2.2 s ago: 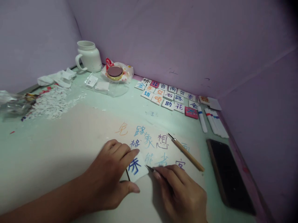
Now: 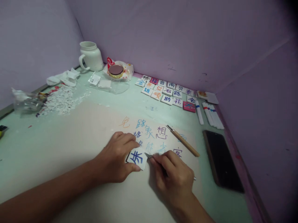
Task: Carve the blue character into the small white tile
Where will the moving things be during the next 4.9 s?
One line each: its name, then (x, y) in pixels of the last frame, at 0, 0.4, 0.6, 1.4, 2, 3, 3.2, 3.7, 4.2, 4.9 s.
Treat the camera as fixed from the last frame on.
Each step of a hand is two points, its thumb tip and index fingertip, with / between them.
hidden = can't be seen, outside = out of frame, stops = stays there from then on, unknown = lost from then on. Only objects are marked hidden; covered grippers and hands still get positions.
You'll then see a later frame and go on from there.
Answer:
silver craft knife: (159, 162) (159, 163) (159, 166) (159, 166) (167, 155) (158, 168) (158, 166) (170, 157) (159, 162) (159, 163)
left hand: (137, 164)/(139, 148) (137, 165)/(139, 148) (137, 166)/(139, 149) (137, 166)/(139, 149) (135, 165)/(140, 148) (133, 164)/(140, 150) (133, 164)/(140, 151) (138, 165)/(137, 154) (138, 165)/(138, 157) (139, 166)/(139, 156)
right hand: (155, 159)/(153, 161) (155, 158)/(153, 161) (155, 161)/(152, 163) (155, 161)/(152, 163) (169, 156)/(162, 149) (162, 167)/(154, 162) (162, 164)/(154, 160) (168, 154)/(164, 152) (159, 157)/(154, 158) (156, 159)/(153, 159)

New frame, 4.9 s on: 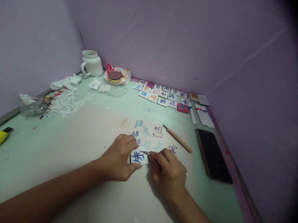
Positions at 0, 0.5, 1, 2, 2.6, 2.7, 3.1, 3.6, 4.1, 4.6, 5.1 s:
small white tile with blue character 朱: (139, 157) (139, 157) (139, 157) (138, 151) (137, 151) (137, 151) (137, 151) (137, 151) (139, 151) stops
silver craft knife: (156, 159) (157, 157) (164, 155) (166, 154) (166, 154) (166, 154) (170, 150) (167, 152) (168, 162) (174, 162) (175, 158)
left hand: (138, 162)/(138, 153) (138, 162)/(137, 154) (137, 161)/(140, 151) (123, 158)/(143, 140) (116, 147)/(129, 130) (115, 147)/(127, 128) (118, 144)/(128, 130) (127, 158)/(144, 139) (133, 157)/(143, 143) (133, 157)/(143, 145) (133, 156)/(143, 146)
right hand: (154, 155)/(150, 156) (154, 152)/(152, 154) (161, 155)/(158, 153) (164, 152)/(162, 150) (180, 143)/(180, 141) (184, 142)/(185, 139) (178, 139)/(179, 138) (164, 150)/(164, 146) (170, 156)/(165, 151) (159, 158)/(151, 154) (157, 151)/(156, 150)

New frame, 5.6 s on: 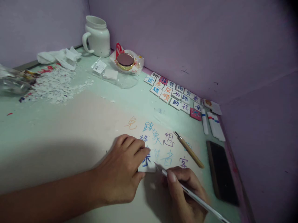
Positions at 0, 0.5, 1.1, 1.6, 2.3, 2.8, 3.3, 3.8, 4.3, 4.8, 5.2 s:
silver craft knife: (189, 193) (189, 185) (192, 176) (189, 176) (188, 171) (187, 171) (188, 169) (188, 179) (189, 185) (190, 189) (188, 194)
right hand: (167, 172)/(166, 180) (165, 169)/(165, 169) (166, 166)/(160, 167) (160, 165)/(156, 165) (160, 163)/(156, 166) (161, 162)/(156, 166) (159, 160)/(157, 167) (159, 165)/(158, 175) (159, 169)/(156, 173) (160, 171)/(156, 176) (162, 174)/(158, 181)

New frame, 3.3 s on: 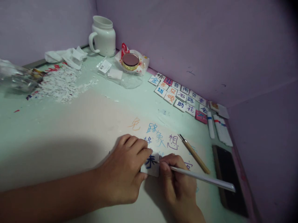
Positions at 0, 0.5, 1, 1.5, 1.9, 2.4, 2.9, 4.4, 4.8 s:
silver craft knife: (195, 175) (194, 186) (196, 192) (198, 196) (196, 202) (200, 197) (193, 183) (203, 180) (213, 173)
left hand: (142, 170)/(153, 160) (143, 170)/(152, 159) (143, 169)/(152, 159) (143, 169)/(153, 158) (143, 170)/(153, 159) (144, 168)/(157, 156) (141, 165)/(156, 154) (142, 166)/(157, 155) (137, 166)/(160, 158)
right hand: (164, 163)/(161, 171) (164, 169)/(162, 179) (163, 173)/(160, 177) (165, 175)/(161, 180) (167, 179)/(162, 186) (178, 179)/(172, 182) (170, 169)/(166, 175) (180, 171)/(170, 179) (195, 165)/(185, 168)

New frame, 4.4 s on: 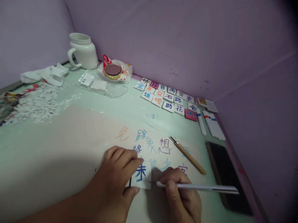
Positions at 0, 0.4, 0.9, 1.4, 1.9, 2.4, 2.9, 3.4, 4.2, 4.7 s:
silver craft knife: (193, 187) (207, 177) (203, 180) (194, 182) (197, 182) (202, 199) (189, 146) (206, 143) stops
wooden-handled carving chisel: (188, 155) (188, 155) (188, 155) (188, 155) (188, 155) (188, 155) (188, 155) (188, 153) (180, 195) (178, 197)
right hand: (169, 180)/(161, 190) (185, 170)/(176, 175) (176, 174)/(166, 182) (167, 180)/(163, 192) (169, 178)/(165, 190) (165, 176)/(162, 175) (190, 139)/(180, 130) (192, 159)/(191, 158) (176, 194)/(167, 184) (172, 193)/(166, 186)

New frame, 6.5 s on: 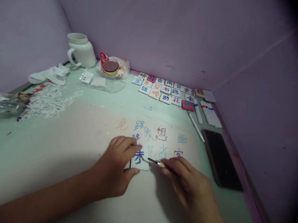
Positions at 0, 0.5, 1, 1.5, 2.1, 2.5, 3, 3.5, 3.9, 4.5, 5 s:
wooden-handled carving chisel: (171, 171) (166, 170) (166, 169) (165, 169) (167, 173) (166, 174) (165, 175) (163, 175) (166, 173) (163, 177) (159, 177)
left hand: (133, 165)/(143, 150) (133, 166)/(144, 151) (133, 167)/(145, 152) (134, 166)/(146, 152) (134, 166)/(144, 151) (133, 166)/(145, 151) (133, 166)/(144, 151) (133, 166)/(144, 151) (133, 166)/(144, 152) (136, 171)/(144, 152) (136, 170)/(145, 152)
right hand: (166, 169)/(160, 166) (162, 166)/(156, 162) (162, 164)/(156, 164) (161, 162)/(155, 163) (163, 168)/(157, 165) (163, 170)/(157, 167) (162, 169)/(156, 167) (159, 168)/(154, 165) (161, 170)/(156, 168) (166, 176)/(156, 171) (158, 174)/(153, 166)

